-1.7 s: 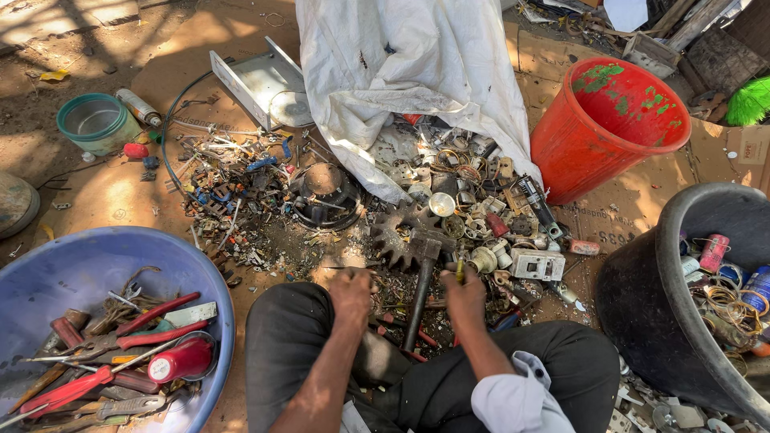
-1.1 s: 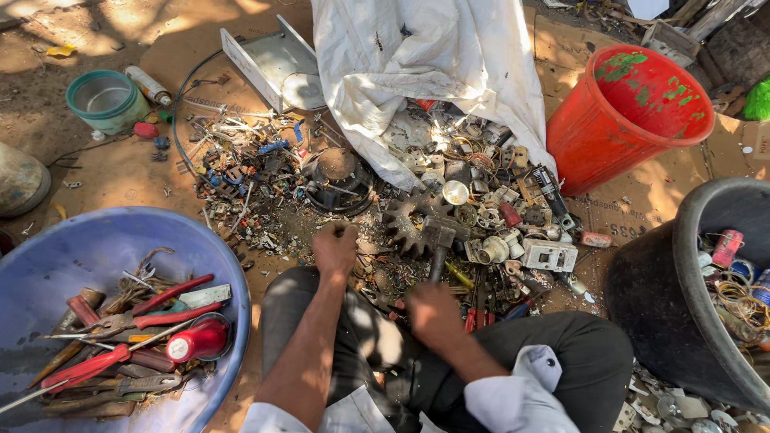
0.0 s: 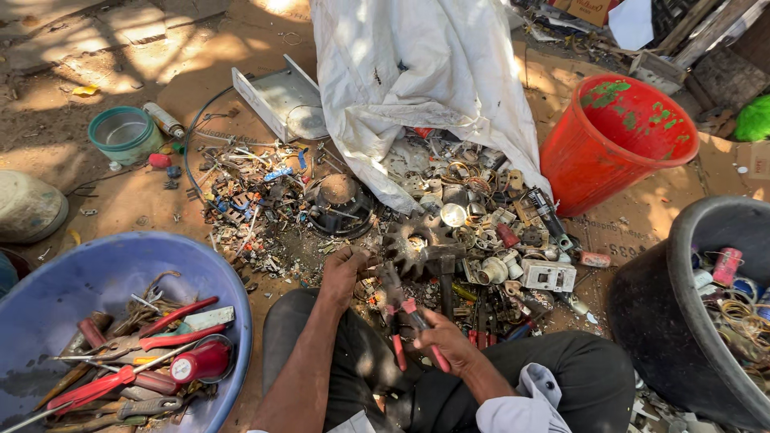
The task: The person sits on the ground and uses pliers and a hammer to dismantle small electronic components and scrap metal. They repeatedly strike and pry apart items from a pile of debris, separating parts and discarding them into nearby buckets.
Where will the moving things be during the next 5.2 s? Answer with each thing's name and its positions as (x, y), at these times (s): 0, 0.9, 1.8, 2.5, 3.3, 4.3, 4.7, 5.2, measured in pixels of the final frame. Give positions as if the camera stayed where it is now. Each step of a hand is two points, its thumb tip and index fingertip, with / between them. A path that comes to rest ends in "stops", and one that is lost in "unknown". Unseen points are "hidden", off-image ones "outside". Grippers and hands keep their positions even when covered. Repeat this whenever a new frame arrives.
red-handled pliers: (402, 308) (413, 295) stops
small dark metal component: (366, 261) (380, 261) (378, 266) stops
left hand: (365, 253)/(368, 255) (377, 259)/(383, 257) (371, 269)/(372, 277) (380, 269)/(382, 279) (378, 255)/(379, 273) (380, 256)/(387, 259) stops
right hand: (419, 340)/(408, 311) (426, 329)/(405, 303) (425, 330)/(398, 306) (420, 328)/(410, 315) (426, 327)/(399, 297) stops

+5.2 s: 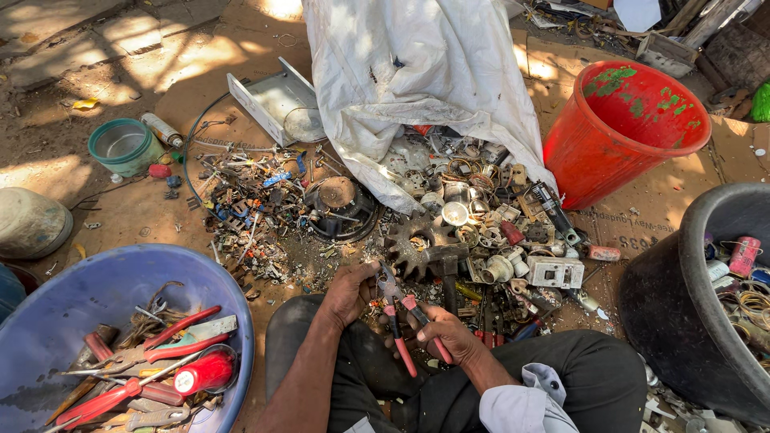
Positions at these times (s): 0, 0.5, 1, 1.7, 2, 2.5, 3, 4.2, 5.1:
red-handled pliers: (399, 307) (399, 305) (394, 312) (402, 305) (403, 307) (409, 308) (401, 303) (420, 329) (420, 329)
small dark metal component: (375, 274) (374, 277) (374, 278) (380, 275) (384, 278) (392, 277) (377, 280) (417, 288) (368, 268)
left hand: (375, 263)/(379, 268) (370, 263)/(375, 267) (373, 266)/(382, 272) (382, 274)/(392, 270) (382, 272)/(394, 268) (387, 272)/(401, 271) (363, 274)/(372, 271) (413, 289)/(413, 283) (382, 266)/(378, 263)
right hand: (422, 336)/(396, 306) (415, 327)/(393, 306) (389, 329)/(389, 340) (405, 322)/(398, 331) (408, 327)/(395, 331) (415, 325)/(396, 333) (396, 334)/(395, 330) (426, 289)/(423, 283) (598, 336)/(603, 330)

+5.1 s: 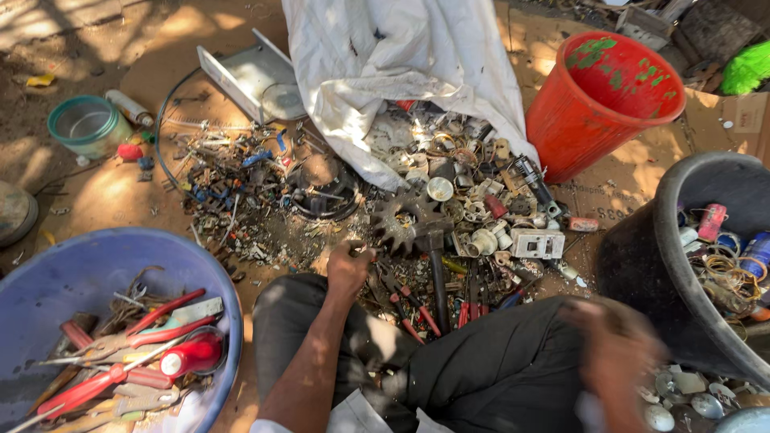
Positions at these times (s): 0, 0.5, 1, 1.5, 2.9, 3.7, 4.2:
small dark metal component: (356, 250) (381, 264) (415, 282) (439, 291) hidden hidden hidden
left hand: (370, 248)/(367, 245) (379, 271)/(374, 276) (420, 279)/(420, 285) (401, 307)/(406, 307) (365, 257)/(367, 254) (385, 263)/(383, 260) (394, 261)/(392, 260)
right hand: (582, 312)/(586, 306) (677, 382)/(697, 381) (407, 319)/(419, 273) (453, 278)/(444, 277) (599, 323)/(598, 318) (464, 257)/(471, 250) (502, 232)/(503, 229)

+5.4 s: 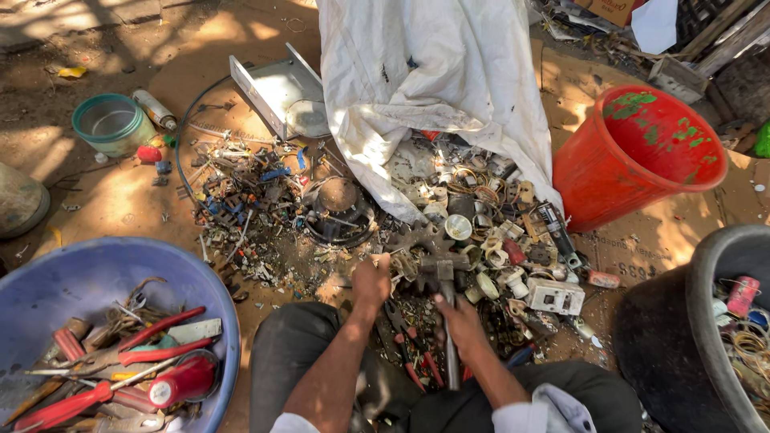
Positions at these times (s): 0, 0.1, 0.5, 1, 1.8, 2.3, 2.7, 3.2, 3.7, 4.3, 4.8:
metal hammer: (448, 295) (453, 286) (438, 277) (436, 284) (419, 278) (430, 281) (422, 275) (429, 264) (446, 272) (433, 268) (433, 264)
left hand: (388, 255)/(372, 263) (389, 256)/(374, 265) (387, 257)/(376, 266) (378, 255)/(378, 272) (374, 266)/(375, 267) (373, 263)/(375, 261) (372, 270)/(376, 270) stops
right hand: (438, 297)/(438, 299) (443, 298)/(447, 294) (434, 299)/(448, 278) (430, 303)/(438, 291) (426, 301)/(434, 291) (428, 300)/(432, 290) (428, 299)/(437, 288) (428, 289)/(441, 275) (438, 292)/(444, 282) (431, 291)/(439, 278) (432, 285)/(443, 266)

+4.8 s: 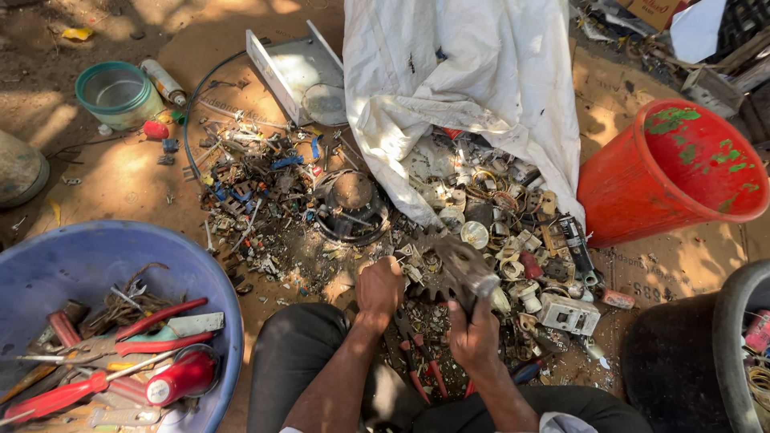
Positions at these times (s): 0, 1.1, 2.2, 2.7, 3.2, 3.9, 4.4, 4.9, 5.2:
metal hammer: (467, 290) (473, 299) (484, 339) (496, 296) stops
off-white plastic switch plate: (411, 265) (408, 273) (407, 316) (472, 326) hidden hidden hidden hidden hidden
small white switch piece: hidden hidden hidden (414, 278) (422, 275) (440, 299) (423, 292) (431, 293) (437, 291)
left hand: (388, 278)/(388, 272) (387, 272)/(386, 268) (404, 302)/(406, 289) (428, 295)/(405, 263) (421, 295)/(422, 267) (444, 296)/(443, 286) (419, 276)/(415, 272) (424, 277)/(433, 274) (424, 278)/(434, 275)
right hand: (449, 298)/(460, 278) (462, 299)/(460, 297) (456, 324)/(478, 303) (499, 327)/(494, 318) outside (452, 308)/(451, 302) (468, 304)/(459, 300) (438, 310)/(443, 298) (443, 300)/(436, 297)

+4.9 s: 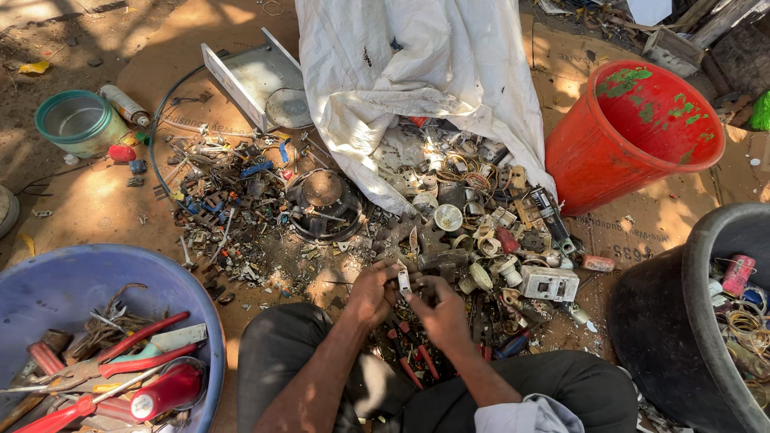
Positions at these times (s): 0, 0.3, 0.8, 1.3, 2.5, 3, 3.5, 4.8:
small white switch piece: (404, 281) (411, 278) (410, 278) (377, 262) (411, 295) (435, 319) (426, 324) (418, 337)
left hand: (396, 267)/(405, 262) (397, 267)/(407, 263) (404, 272)/(412, 267) (374, 262)/(384, 260) (400, 293)/(408, 286) (403, 314)/(419, 306) (392, 313)/(402, 306) (415, 330)/(421, 327)
right hand: (413, 297)/(417, 284) (417, 287)/(412, 285) (414, 287)/(412, 287) (421, 245)/(427, 230) (438, 314)/(443, 297) (433, 337)/(428, 330) (429, 341)/(424, 330) (431, 331)/(427, 328)

